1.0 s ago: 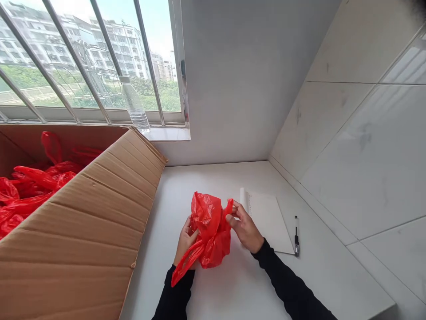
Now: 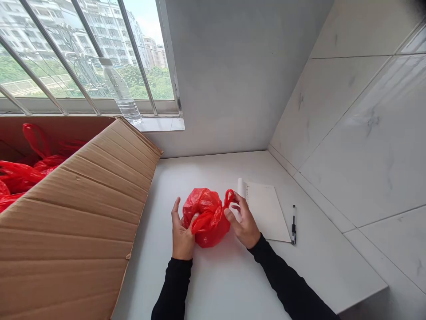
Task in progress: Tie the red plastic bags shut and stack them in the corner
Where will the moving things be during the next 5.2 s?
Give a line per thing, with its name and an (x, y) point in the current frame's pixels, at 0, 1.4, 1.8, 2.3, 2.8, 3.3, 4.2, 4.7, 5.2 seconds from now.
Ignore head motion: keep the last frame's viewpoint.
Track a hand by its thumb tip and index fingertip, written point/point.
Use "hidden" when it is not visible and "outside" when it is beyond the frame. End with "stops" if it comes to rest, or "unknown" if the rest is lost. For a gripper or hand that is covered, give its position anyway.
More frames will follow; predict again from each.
red plastic bag with small items: (206, 218) (211, 238) (209, 235) (207, 246) (208, 252) (202, 242) (204, 237) (204, 237) (211, 230)
left hand: (200, 212)/(181, 198) (185, 216)/(183, 217) (176, 225)/(172, 223) (191, 229)/(186, 241) (205, 238)/(198, 240) (178, 242)/(183, 235) (194, 237)/(160, 213) (197, 236)/(164, 212) (202, 237)/(166, 212)
right hand: (229, 209)/(231, 192) (219, 213)/(213, 212) (219, 235)/(224, 239) (222, 235)/(219, 235) (208, 234)/(215, 231) (212, 243)/(203, 243) (215, 217)/(214, 214) (213, 223)/(213, 215) (222, 208)/(225, 205)

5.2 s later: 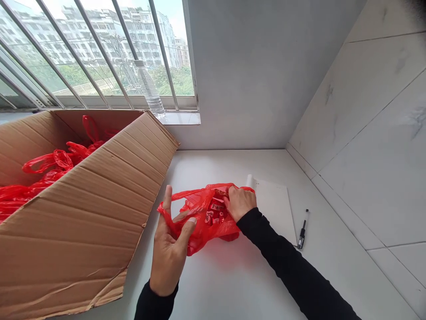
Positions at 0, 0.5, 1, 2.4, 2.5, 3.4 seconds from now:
red plastic bag with small items: (212, 215) (207, 219) (205, 221) (228, 229) (228, 234) (218, 244)
right hand: (226, 198)/(230, 197) (225, 208)/(216, 204) (225, 219)/(219, 224) (240, 189)/(237, 183) (239, 192)/(231, 178) (206, 208)/(198, 212)

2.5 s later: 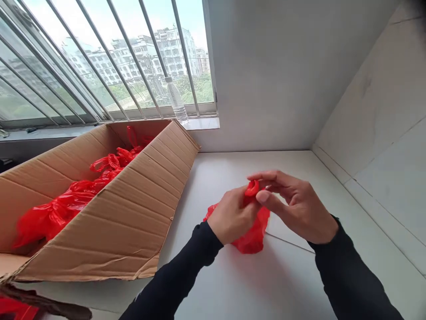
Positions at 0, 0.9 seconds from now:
red plastic bag with small items: (248, 229) (238, 239)
left hand: (271, 201)/(257, 209) (216, 209)/(230, 203)
right hand: (258, 192)/(250, 178) (226, 205)/(219, 209)

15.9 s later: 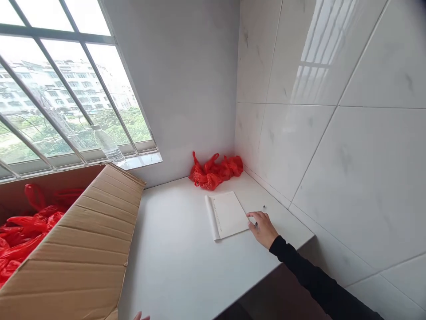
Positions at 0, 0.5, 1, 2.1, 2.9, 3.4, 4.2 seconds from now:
knotted red plastic bag: (210, 181) (204, 176) (183, 208) (190, 197) stops
right hand: (250, 220)/(246, 216) (206, 176)/(205, 173) (191, 206)/(188, 206) (198, 191)/(195, 183) (197, 189)/(195, 187) (198, 189)/(197, 188) (197, 196)/(197, 195)

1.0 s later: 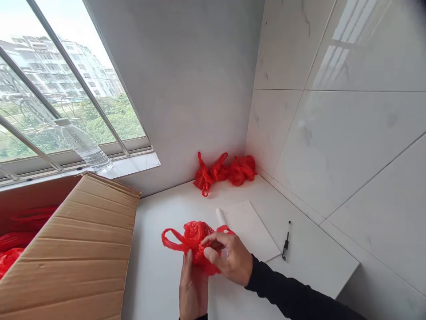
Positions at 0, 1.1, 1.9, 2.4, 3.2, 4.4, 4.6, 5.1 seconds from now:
knotted red plastic bag: (200, 246) (202, 216) (206, 222) (206, 222) (201, 220) (208, 221) (207, 222) (203, 219)
left hand: (190, 248)/(196, 234) (194, 220)/(193, 214) (203, 222)/(202, 217) (203, 223)/(203, 219) (195, 222)/(194, 215) (201, 220)/(201, 215) (204, 221)/(204, 218) (199, 221)/(199, 216)
right hand: (210, 241)/(205, 240) (210, 207)/(206, 196) (210, 206)/(206, 201) (211, 206)/(209, 202) (210, 214)/(208, 211) (209, 206)/(208, 205) (209, 208)/(208, 208) (210, 210)/(207, 209)

